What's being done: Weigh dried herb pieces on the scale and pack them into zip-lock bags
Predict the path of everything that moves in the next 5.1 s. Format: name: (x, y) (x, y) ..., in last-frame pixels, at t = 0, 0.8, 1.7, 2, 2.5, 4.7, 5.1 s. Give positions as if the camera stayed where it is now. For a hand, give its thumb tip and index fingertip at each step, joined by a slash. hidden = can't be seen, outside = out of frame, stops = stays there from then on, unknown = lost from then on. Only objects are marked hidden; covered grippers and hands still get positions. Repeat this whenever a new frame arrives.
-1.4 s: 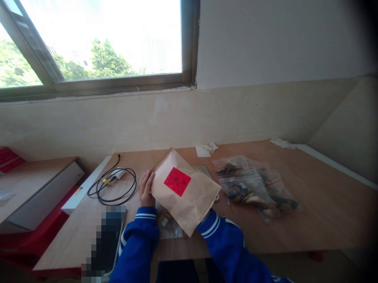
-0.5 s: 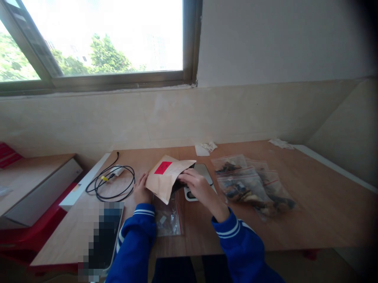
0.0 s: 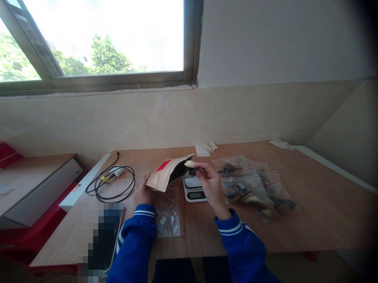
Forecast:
kraft paper pouch with red label: (167, 173) (159, 166) (159, 166) (159, 166) (160, 166) (172, 182) (170, 180)
bunch of brown dried herb pieces: (191, 167) (195, 172) (201, 177) stops
pale dried herb slice: hidden hidden hidden (177, 183) (191, 176) stops
right hand: (197, 170)/(194, 166) (200, 173)/(196, 168) (180, 186)/(175, 182) (180, 183)/(178, 182) (206, 174)/(200, 170) (174, 185)/(165, 177) (186, 190)/(165, 189)

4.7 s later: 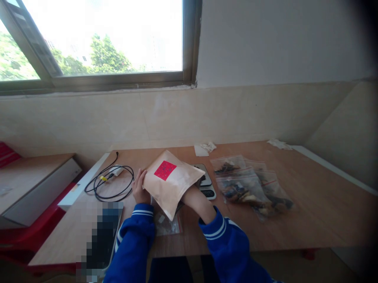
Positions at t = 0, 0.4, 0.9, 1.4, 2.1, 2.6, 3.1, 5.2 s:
kraft paper pouch with red label: (171, 182) (169, 180) (165, 173) (162, 166) (164, 167) (165, 167) (166, 170) (167, 182)
right hand: (172, 185)/(164, 177) (185, 189)/(163, 189) (198, 173)/(191, 170) (196, 170)/(191, 164) (205, 166)/(203, 160) (208, 166)/(211, 159) (196, 180)/(192, 173) (166, 193)/(156, 178)

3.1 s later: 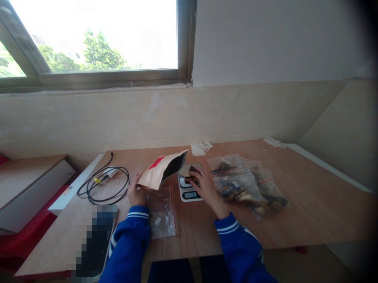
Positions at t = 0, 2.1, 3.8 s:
kraft paper pouch with red label: (162, 171) (163, 182) (156, 173)
right hand: (192, 180)/(189, 173) (162, 195)/(150, 180) (204, 181)/(205, 170)

